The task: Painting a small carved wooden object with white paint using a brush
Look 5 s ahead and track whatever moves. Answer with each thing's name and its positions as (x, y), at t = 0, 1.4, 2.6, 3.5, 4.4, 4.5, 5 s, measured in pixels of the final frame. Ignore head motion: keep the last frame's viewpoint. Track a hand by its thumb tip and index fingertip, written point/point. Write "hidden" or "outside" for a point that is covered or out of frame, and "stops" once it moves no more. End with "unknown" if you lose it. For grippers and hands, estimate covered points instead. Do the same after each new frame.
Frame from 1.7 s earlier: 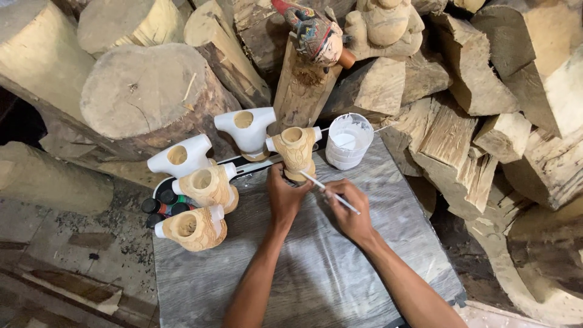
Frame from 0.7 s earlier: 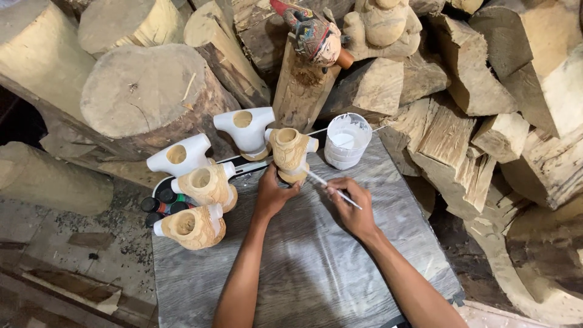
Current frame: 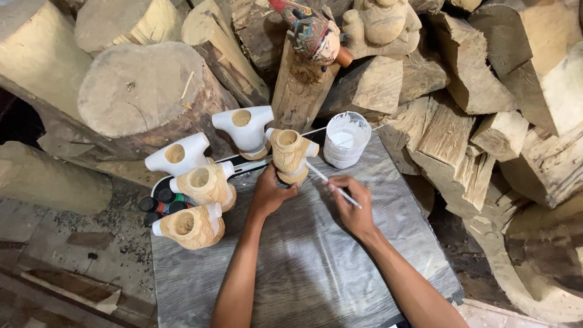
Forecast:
thin white paintbrush: (332, 184) (332, 196) (361, 105) (364, 118) (392, 145) (384, 156) (336, 190)
left hand: (300, 186)/(288, 159) (310, 175)/(281, 162) (303, 186)/(284, 165) (301, 188)/(285, 166) (303, 185)/(287, 166) stops
right hand: (330, 184)/(330, 184) (327, 196)/(327, 196) (351, 110)/(348, 114) (353, 122)/(353, 130) (394, 144)/(387, 143) (379, 154)/(382, 151) (330, 189)/(335, 190)

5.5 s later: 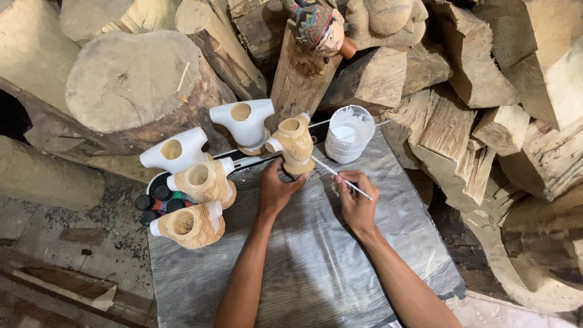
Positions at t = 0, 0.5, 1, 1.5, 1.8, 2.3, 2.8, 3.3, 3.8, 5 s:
thin white paintbrush: (342, 178) (341, 176) (341, 174) (339, 175) (329, 184) (329, 184) (324, 187) (322, 189) (326, 188) (338, 179)
right hand: (338, 177)/(340, 178) (337, 175)/(340, 178) (338, 174)/(341, 176) (335, 174)/(337, 176) (323, 182)/(326, 185) (323, 182)/(326, 185) (318, 186)/(319, 190) (316, 189)/(318, 191) (319, 189)/(323, 189) (334, 179)/(337, 179)

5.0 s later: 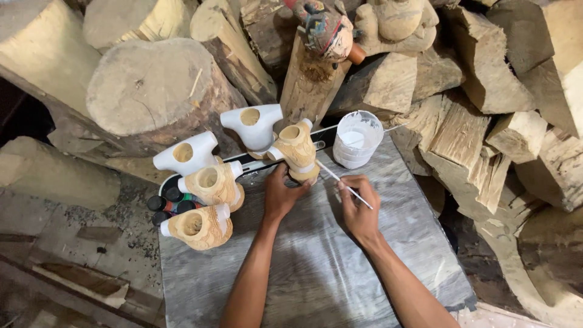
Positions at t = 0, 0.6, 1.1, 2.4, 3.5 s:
left hand: (314, 182)/(298, 163) (311, 183)/(297, 162) (306, 186)/(299, 165) (306, 187)/(299, 168) (305, 193)/(303, 167)

